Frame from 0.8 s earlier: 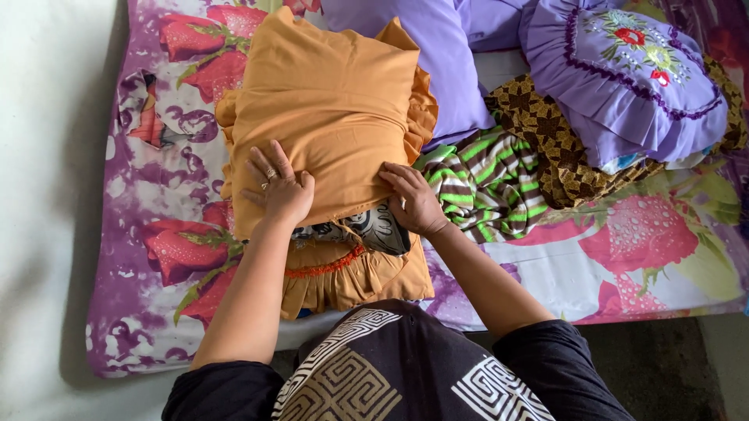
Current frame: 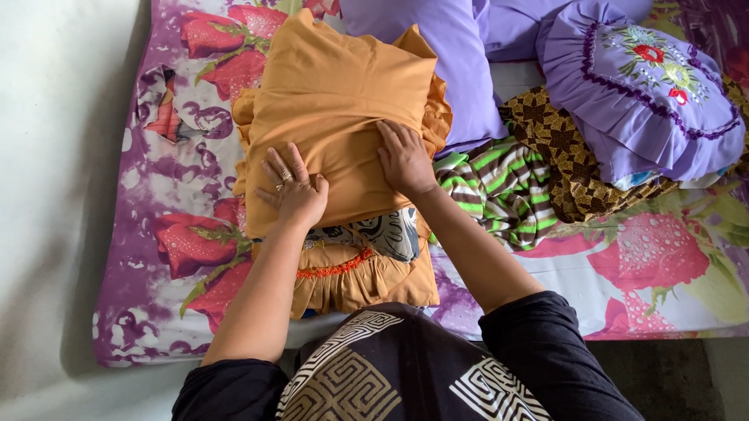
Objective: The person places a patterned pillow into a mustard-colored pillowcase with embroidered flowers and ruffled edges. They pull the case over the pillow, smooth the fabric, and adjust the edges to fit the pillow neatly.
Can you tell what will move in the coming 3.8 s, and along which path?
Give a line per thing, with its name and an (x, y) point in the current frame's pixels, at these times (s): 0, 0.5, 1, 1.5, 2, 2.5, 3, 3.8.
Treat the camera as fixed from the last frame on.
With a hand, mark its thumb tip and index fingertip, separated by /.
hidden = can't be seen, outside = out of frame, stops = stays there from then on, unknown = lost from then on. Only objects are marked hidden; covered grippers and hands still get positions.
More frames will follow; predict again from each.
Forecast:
left hand: (320, 178)/(289, 145) (320, 179)/(291, 146) (320, 180)/(290, 147) (321, 182)/(292, 148) (320, 183)/(291, 149) (332, 184)/(322, 152) (364, 182)/(357, 181) (405, 133)/(387, 98)
right hand: (380, 150)/(378, 122) (388, 127)/(392, 122) (387, 124)/(389, 122) (403, 165)/(405, 154) (415, 157)/(417, 154) (405, 204)/(403, 188) (397, 198)/(401, 192) (406, 206)/(403, 200)

